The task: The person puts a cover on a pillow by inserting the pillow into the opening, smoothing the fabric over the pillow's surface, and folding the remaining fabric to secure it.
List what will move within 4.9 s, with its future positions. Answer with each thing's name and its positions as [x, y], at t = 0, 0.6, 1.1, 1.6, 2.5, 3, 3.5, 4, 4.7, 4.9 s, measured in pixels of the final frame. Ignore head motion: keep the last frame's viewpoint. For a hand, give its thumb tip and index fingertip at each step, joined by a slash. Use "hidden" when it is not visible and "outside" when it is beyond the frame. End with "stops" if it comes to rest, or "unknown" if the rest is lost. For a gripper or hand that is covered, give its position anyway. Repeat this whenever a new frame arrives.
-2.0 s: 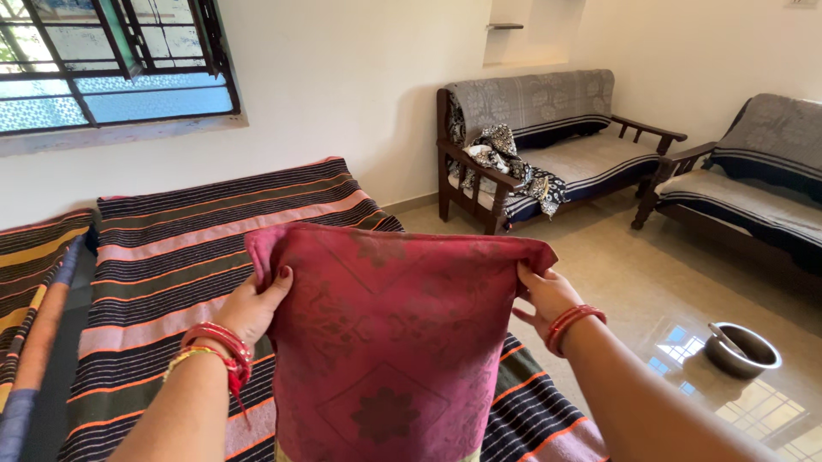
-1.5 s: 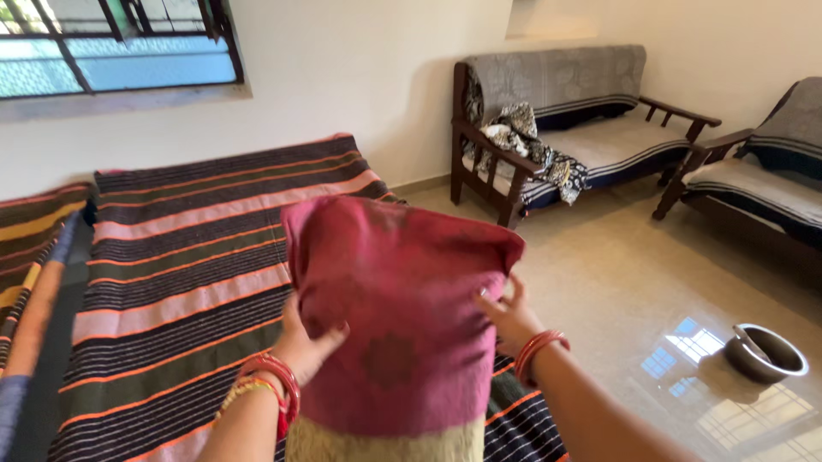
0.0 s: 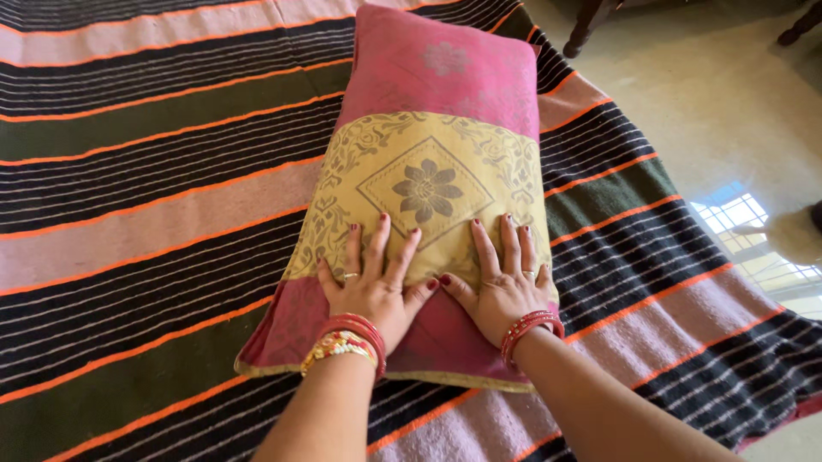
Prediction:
pillow in pink and gold cover: [426, 193] [409, 145] [446, 36] outside hidden hidden outside outside [551, 242] [486, 248]
left hand: [431, 287]/[418, 227] [258, 265]/[253, 291] [247, 134]/[245, 132] unknown
right hand: [442, 282]/[479, 223] [503, 290]/[508, 306] [627, 179]/[607, 195] unknown

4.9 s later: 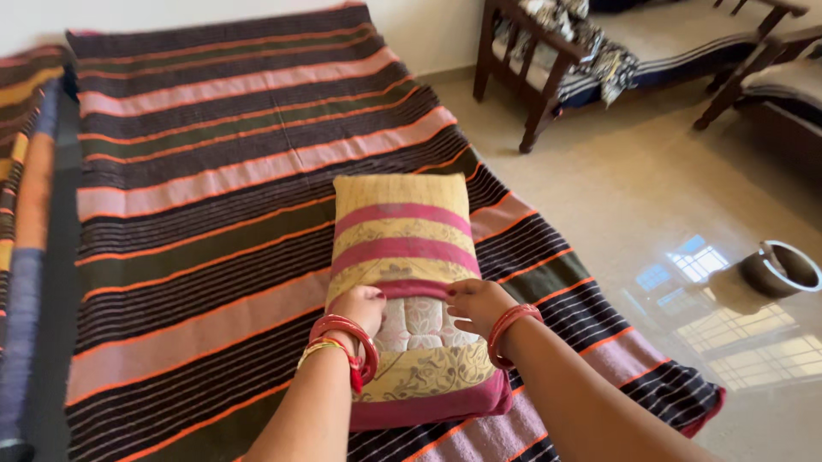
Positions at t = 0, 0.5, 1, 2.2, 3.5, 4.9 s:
pillow in pink and gold cover: [408, 282] [391, 274] [392, 276] [389, 276] [391, 278] [380, 257]
left hand: [380, 301]/[382, 300] [351, 292]/[371, 299] [370, 297]/[368, 295] [319, 325]/[316, 330] [288, 328]/[299, 314] [388, 232]/[382, 212]
right hand: [453, 311]/[442, 305] [456, 291]/[447, 295] [470, 286]/[453, 299] [467, 303]/[466, 313] [479, 327]/[488, 321] [401, 240]/[408, 219]

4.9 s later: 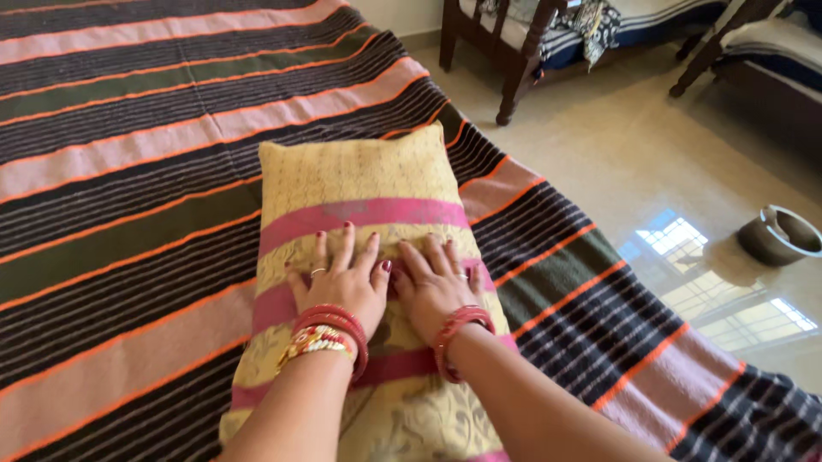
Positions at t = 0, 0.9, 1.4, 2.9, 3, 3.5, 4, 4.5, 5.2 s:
pillow in pink and gold cover: [372, 302] [398, 257] [398, 257] [372, 264] [375, 262] [374, 260] [388, 262] [397, 291] [391, 286]
left hand: [383, 266]/[373, 234] [399, 208]/[375, 188] [392, 210]/[365, 189] [365, 212]/[354, 189] [369, 213]/[363, 191] [370, 208]/[362, 181] [390, 248]/[359, 219] [383, 293]/[353, 258] [351, 363]/[339, 334]
right hand: [402, 276]/[411, 243] [405, 221]/[434, 194] [406, 218]/[437, 191] [390, 214]/[405, 197] [377, 211]/[392, 193] [378, 206]/[394, 183] [410, 250]/[438, 216] [427, 297]/[454, 257] [438, 365]/[453, 311]

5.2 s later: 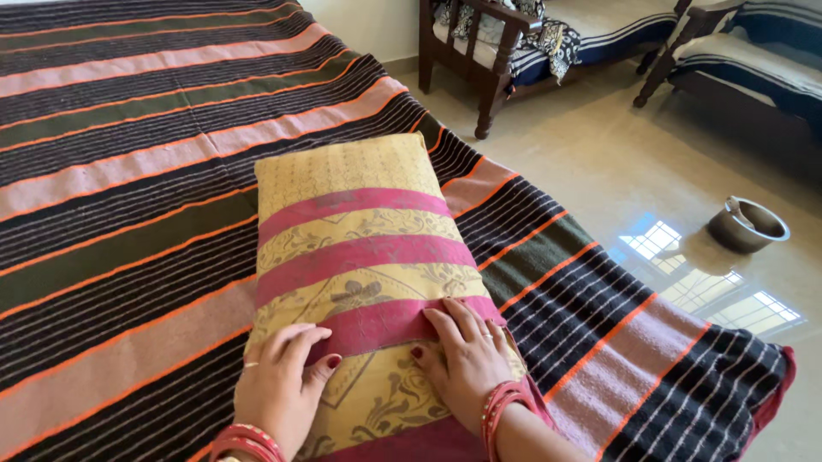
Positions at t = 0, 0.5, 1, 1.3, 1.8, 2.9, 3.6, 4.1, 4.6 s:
pillow in pink and gold cover: [370, 282] [348, 302] [353, 298] [362, 288] [377, 291] [392, 283] [508, 179] [583, 143] [564, 172]
left hand: [337, 358]/[324, 331] [314, 349]/[305, 343] [253, 362]/[240, 362] [265, 322]/[248, 325] [322, 311]/[280, 303] [290, 288]/[274, 326] [578, 215]/[497, 214] [623, 151]/[541, 122] [534, 143]/[508, 155]
right hand: [418, 351]/[429, 302] [373, 393]/[374, 344] [442, 333]/[471, 337] [460, 291]/[481, 286] [443, 300]/[482, 284] [478, 287]/[500, 267] [590, 328]/[571, 251] [643, 307]/[678, 216] [646, 299]/[653, 256]

